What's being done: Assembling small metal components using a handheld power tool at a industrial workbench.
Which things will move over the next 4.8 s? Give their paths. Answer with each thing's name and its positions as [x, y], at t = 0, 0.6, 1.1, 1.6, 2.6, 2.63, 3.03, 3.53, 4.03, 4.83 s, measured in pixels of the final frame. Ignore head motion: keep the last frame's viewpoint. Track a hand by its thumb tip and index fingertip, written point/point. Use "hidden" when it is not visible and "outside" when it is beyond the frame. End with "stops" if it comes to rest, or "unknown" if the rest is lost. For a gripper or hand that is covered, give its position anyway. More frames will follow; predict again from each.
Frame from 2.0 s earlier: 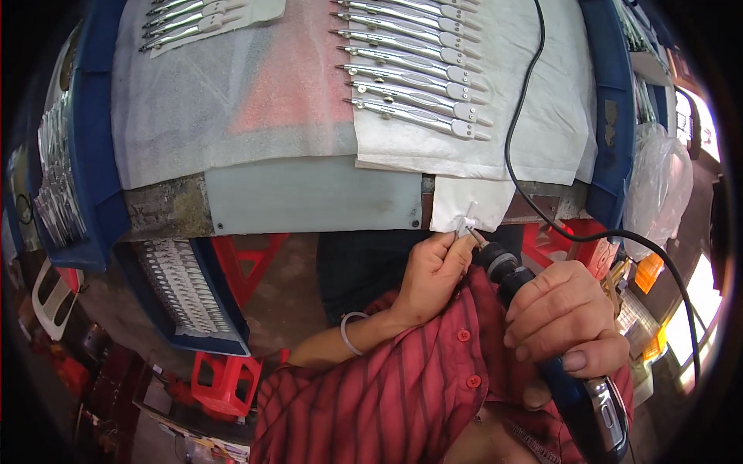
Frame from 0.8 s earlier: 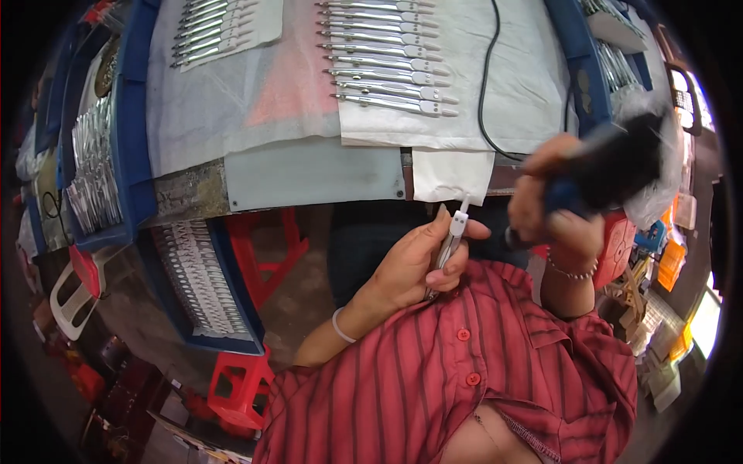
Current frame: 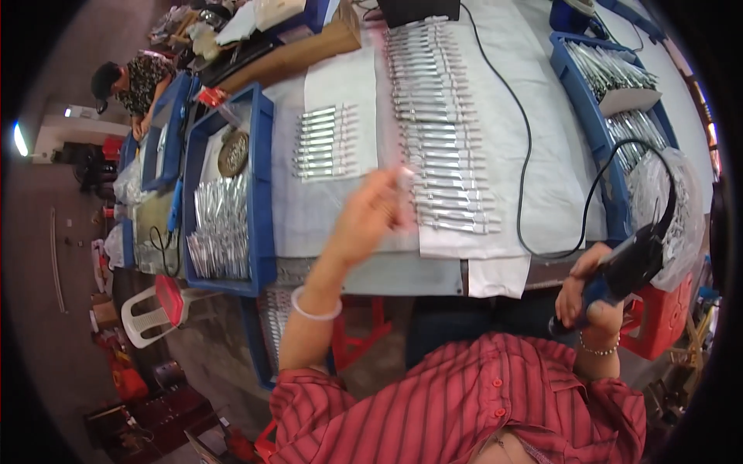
black and blue corded electric screwdriver: [615, 276] [600, 257] [579, 271] [584, 283] [571, 264] [570, 263] [560, 272] [552, 273] [545, 276] [581, 292]
silver drafting compass: [401, 195] [329, 113] [328, 107] [326, 108] [326, 109] [326, 109] [326, 109] [328, 107] stops
left hand: [399, 190]/[408, 172] [332, 104]/[335, 100] [324, 103]/[331, 96] [325, 101]/[330, 97] [307, 72]/[298, 75] [307, 71]/[298, 74] [319, 79]/[321, 76] [317, 101]/[328, 99] [318, 103]/[326, 101] [400, 109]/[411, 101]
right hand: [595, 309]/[582, 267] [569, 295]/[566, 261] [547, 310]/[549, 277] [553, 321]/[555, 289] [541, 297]/[541, 267] [539, 296]/[540, 266] [531, 309]/[534, 274] [527, 309]/[530, 279] [521, 314]/[526, 282] [543, 323]/[551, 285]

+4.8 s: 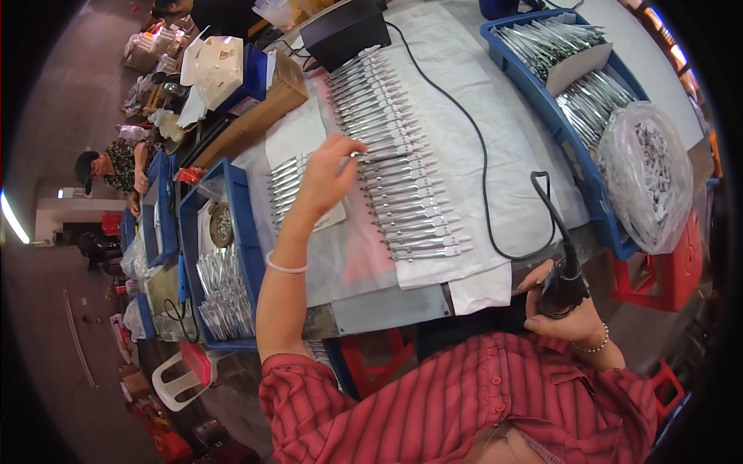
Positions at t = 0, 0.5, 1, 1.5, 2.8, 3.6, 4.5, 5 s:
black and blue corded electric screwdriver: [562, 290] [561, 308] [555, 310] [558, 308] [543, 295] [553, 303] [531, 288] [546, 287]
silver drafting compass: [389, 152] [389, 152] [394, 162] [447, 289] [484, 322] [489, 310] stops
left hand: [352, 159]/[360, 148] [394, 163]/[396, 147] [400, 167]/[399, 156] [447, 300]/[445, 276] [474, 305]/[496, 312] [485, 308]/[504, 314] [491, 310]/[509, 314] [483, 308]/[505, 314]
right hand: [528, 330]/[529, 291] [534, 347]/[536, 309] [527, 348]/[534, 317] [525, 340]/[526, 302] [514, 318]/[516, 285] [515, 327]/[524, 284] [499, 315]/[504, 276] [510, 313]/[516, 267]

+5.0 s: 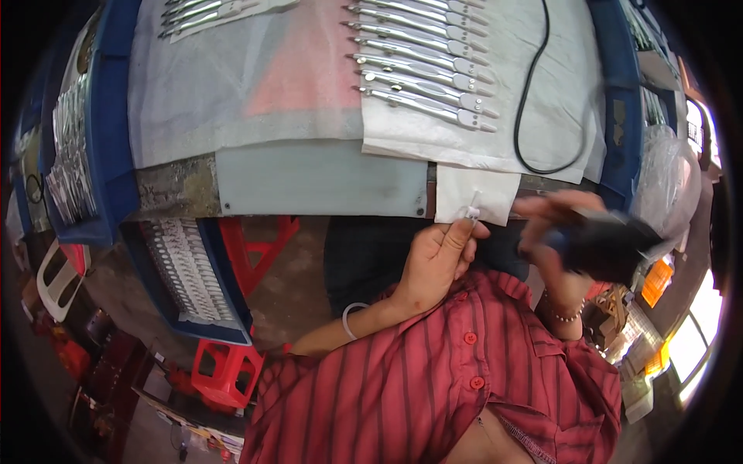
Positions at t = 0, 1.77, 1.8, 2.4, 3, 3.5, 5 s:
black and blue corded electric screwdriver: [594, 244] [546, 330] [547, 332] [560, 338] [549, 324] [561, 333] [557, 340]
left hand: [461, 219]/[483, 237] [473, 235]/[487, 240] stops
right hand: [528, 251]/[553, 192] [527, 375]/[560, 349] [524, 379]/[561, 348] [517, 403]/[581, 359] [545, 361]/[564, 344] [545, 369]/[570, 350] [537, 384]/[574, 361]

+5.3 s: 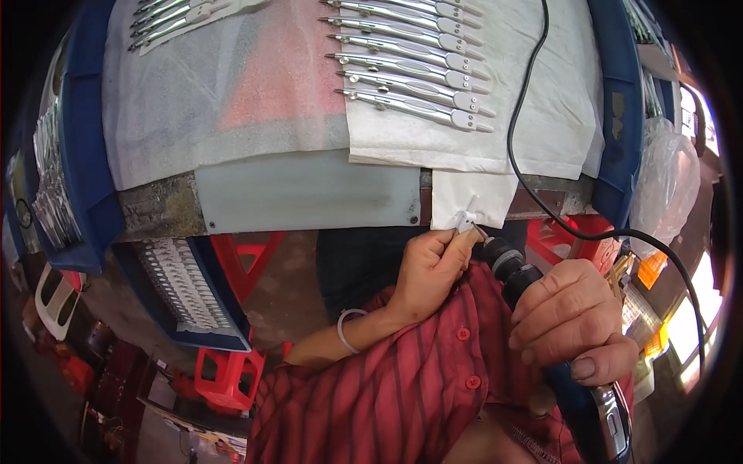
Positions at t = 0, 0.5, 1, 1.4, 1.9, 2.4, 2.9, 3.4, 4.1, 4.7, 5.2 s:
black and blue corded electric screwdriver: [560, 348] [554, 349] [631, 369] [631, 344] [625, 307] [617, 292] [597, 256] [578, 247] [525, 201] [543, 212] [620, 292]
silver drafting compass: [461, 227] [462, 229] [463, 260] [262, 113] outside outside outside stops
left hand: [471, 236]/[482, 243] [472, 236]/[483, 246] [471, 253]/[487, 250] [282, 125]/[285, 63] outside outside outside [482, 153]/[517, 145] [494, 138]/[532, 132] [428, 233]/[452, 225] [416, 200]/[451, 186]
right hand: [545, 387]/[574, 368] [530, 387]/[557, 366] [601, 402]/[665, 338] [598, 358]/[632, 306] [587, 309]/[615, 261] [580, 293]/[602, 245] [554, 270]/[578, 236] [549, 273]/[563, 240] [501, 242]/[515, 189] [513, 249]/[522, 200] [578, 303]/[604, 249]

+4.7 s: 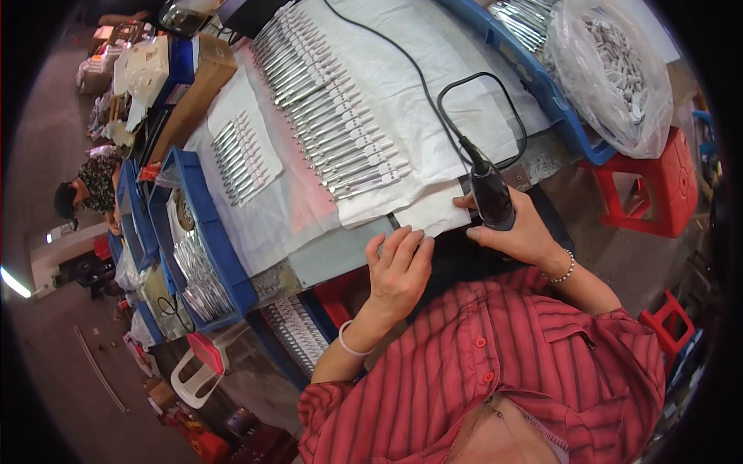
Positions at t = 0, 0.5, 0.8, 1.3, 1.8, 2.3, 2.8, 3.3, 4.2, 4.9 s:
black and blue corded electric screwdriver: [491, 195] [582, 214] [589, 219] [566, 219] [549, 246] [515, 225] [495, 218] [493, 230] [472, 210] [437, 275]
silver drafting compass: [313, 93] [313, 93] [313, 93] [313, 93] [305, 89] [383, 230] [448, 256] [452, 250] [455, 239] [454, 237]
left hand: [425, 253]/[430, 240] [369, 235]/[368, 221] [309, 121]/[307, 108] [328, 91]/[324, 78] [324, 90]/[318, 79] [386, 232]/[382, 213] [435, 239]/[468, 244] [436, 234]/[465, 245] [459, 243]/[476, 251] [459, 239]/[476, 239]
right hand: [473, 236]/[470, 197] [528, 250]/[532, 189] [539, 255]/[543, 185] [519, 252]/[517, 197] [505, 276]/[504, 224] [483, 263]/[474, 220] [471, 250]/[467, 215] [467, 263]/[465, 227] [452, 240]/[449, 205] [443, 345]/[419, 281]

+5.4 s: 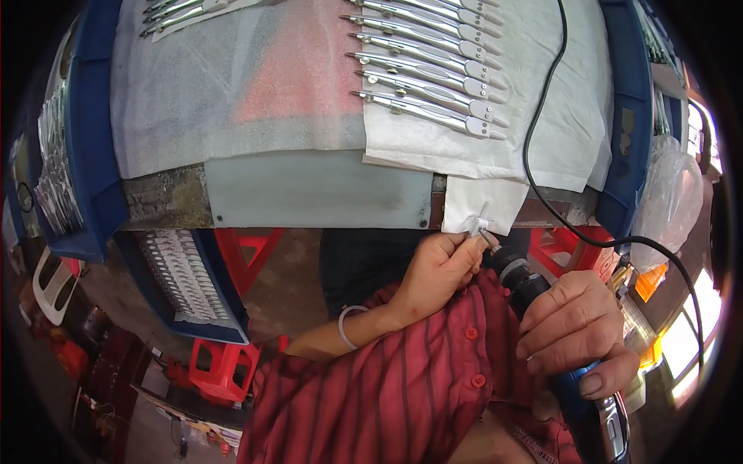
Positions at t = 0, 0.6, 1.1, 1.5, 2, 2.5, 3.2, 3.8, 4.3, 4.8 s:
right hand: [526, 416]/[587, 387] [525, 415]/[587, 389] [521, 408]/[574, 376] [520, 406]/[573, 370] [551, 401]/[583, 382] [554, 388]/[580, 372] [527, 406]/[581, 366] [524, 412]/[583, 375] [518, 408]/[568, 369] [533, 404]/[590, 365]

